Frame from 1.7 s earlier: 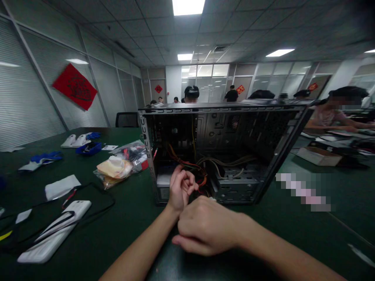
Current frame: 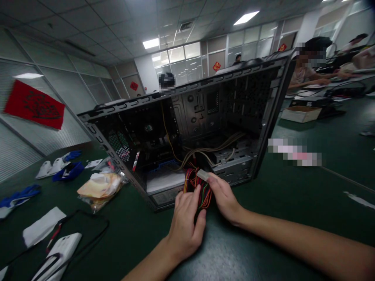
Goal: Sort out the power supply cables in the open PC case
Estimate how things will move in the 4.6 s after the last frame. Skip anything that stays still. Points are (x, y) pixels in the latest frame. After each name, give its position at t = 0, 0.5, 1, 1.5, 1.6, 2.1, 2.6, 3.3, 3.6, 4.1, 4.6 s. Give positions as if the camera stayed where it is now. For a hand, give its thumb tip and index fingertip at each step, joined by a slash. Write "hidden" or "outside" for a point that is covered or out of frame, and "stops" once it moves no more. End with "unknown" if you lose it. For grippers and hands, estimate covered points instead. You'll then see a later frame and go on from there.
multicolored power cable bundle with white 24-pin connector: (202, 195) (201, 192) (203, 197) (197, 215) (195, 213) (193, 209) (184, 199) (190, 202) (189, 202) (192, 203) (198, 207)
left hand: (201, 213)/(201, 187) (203, 212)/(214, 202) (204, 209)/(201, 188) (202, 214)/(201, 218) (207, 218)/(201, 228) (210, 224)/(211, 223) (180, 196)/(197, 215) (177, 204)/(204, 211) (179, 196)/(204, 206) (185, 199)/(208, 207) (189, 204)/(208, 221)
right hand: (208, 177)/(197, 182) (212, 174)/(205, 188) (211, 182)/(215, 195) (203, 235)/(211, 221) (209, 260)/(211, 228) (200, 237)/(193, 223) (195, 208)/(190, 204) (194, 206)/(199, 212) (194, 206)/(202, 213) (195, 205)/(197, 212) (197, 218)/(196, 213)

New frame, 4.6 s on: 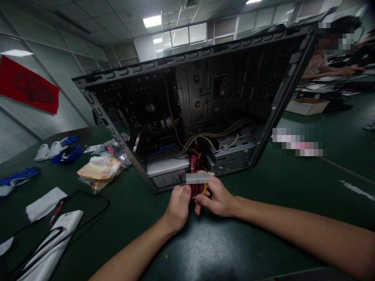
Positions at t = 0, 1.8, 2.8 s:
multicolored power cable bundle with white 24-pin connector: (197, 188) (199, 210) (200, 209)
left hand: (189, 185)/(206, 202) (205, 210)/(207, 205) unknown
right hand: (197, 198)/(196, 194) (190, 232)/(185, 232) (192, 234)/(185, 231)

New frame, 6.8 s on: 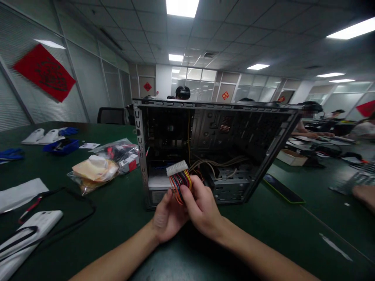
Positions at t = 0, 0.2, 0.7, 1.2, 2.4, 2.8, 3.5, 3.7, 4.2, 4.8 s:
multicolored power cable bundle with white 24-pin connector: (182, 184) (164, 157) (168, 150) (167, 149) (166, 147) (166, 146) (168, 153) (170, 152) (177, 164) (179, 172)
left hand: (173, 190)/(186, 188) (189, 205)/(205, 212) (218, 263)/(223, 265) (217, 259)/(225, 266) (216, 258)/(226, 264) (217, 257)/(224, 266) (217, 257)/(224, 268) (221, 253)/(224, 261) (177, 188)/(182, 178) (176, 190)/(184, 184)
right hand: (182, 188)/(179, 190) (157, 164)/(162, 160) (168, 155)/(174, 158) (167, 151)/(171, 153) (167, 148)/(171, 151) (164, 148)/(169, 151) (176, 159)/(172, 159) (177, 156)/(172, 156) (150, 240)/(161, 231) outside/(162, 275)

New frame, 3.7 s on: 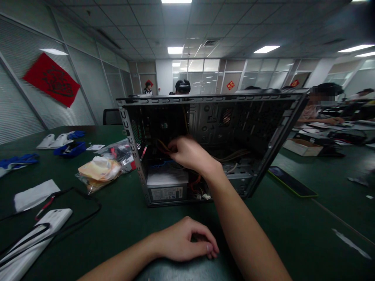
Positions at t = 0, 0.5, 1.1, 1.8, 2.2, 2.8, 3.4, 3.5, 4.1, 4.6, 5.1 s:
multicolored power cable bundle with white 24-pin connector: (167, 150) (175, 162) (175, 170) (202, 228) (199, 233) (194, 231) (194, 231) (194, 230) (193, 230) (187, 233) (184, 230)
left hand: (218, 251)/(222, 258) (175, 187)/(181, 176) (171, 188)/(180, 182) (205, 235)/(201, 218) (207, 254)/(205, 237) (203, 230)/(187, 231) (205, 228)/(197, 232) (204, 226)/(197, 231) (202, 222)/(199, 229) (195, 205)/(196, 226) (193, 212)/(203, 200)
right hand: (173, 155)/(169, 155) (144, 238)/(157, 229) outside/(162, 269) outside/(160, 272) outside/(165, 277) outside/(161, 274) outside/(163, 271) outside/(162, 271) outside/(162, 270) outside/(168, 269) outside/(167, 280)

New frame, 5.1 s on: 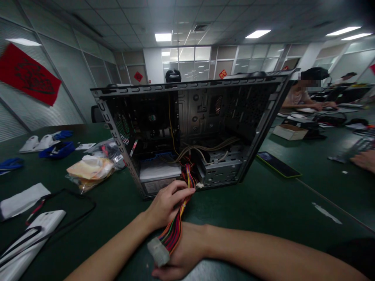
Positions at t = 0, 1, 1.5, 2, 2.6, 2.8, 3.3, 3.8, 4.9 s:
multicolored power cable bundle with white 24-pin connector: (178, 219) (167, 202) (189, 174) (184, 182) (177, 192) (178, 194) (157, 146) (155, 139) (156, 138)
right hand: (154, 280)/(164, 265) (164, 244)/(166, 226) (187, 176)/(181, 200) (184, 180)/(178, 201) (171, 202)/(178, 207) (172, 202)/(177, 206) (155, 152)/(156, 148) (151, 144)/(158, 143) (156, 141)/(161, 142)

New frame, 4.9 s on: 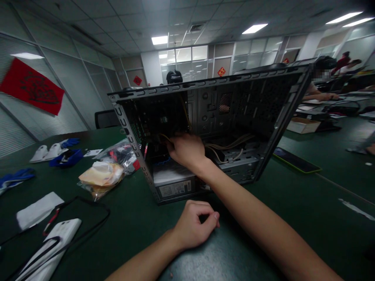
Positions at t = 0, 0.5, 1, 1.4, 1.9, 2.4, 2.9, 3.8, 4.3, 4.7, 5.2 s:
multicolored power cable bundle with white 24-pin connector: (167, 140) (167, 140) (166, 141) (166, 140) (165, 139) (163, 139) (164, 140) (173, 148) (181, 155) (195, 210) (203, 218)
left hand: (218, 213)/(219, 232) (219, 216)/(220, 233) (219, 216)/(221, 233) (219, 217)/(221, 234) (220, 218)/(221, 234) (220, 216)/(223, 231) (220, 214)/(222, 230) (206, 197)/(207, 196) (184, 180)/(183, 159) (193, 195)/(202, 201) (211, 206)/(219, 205)
right hand: (169, 142)/(172, 144) (169, 144)/(173, 145) (168, 142)/(172, 144) (166, 149)/(162, 138) (169, 142)/(166, 137) (164, 142)/(169, 142) (164, 142)/(169, 142) (157, 145)/(166, 154) (184, 251)/(194, 245) (188, 255)/(194, 248) (187, 265)/(186, 240)

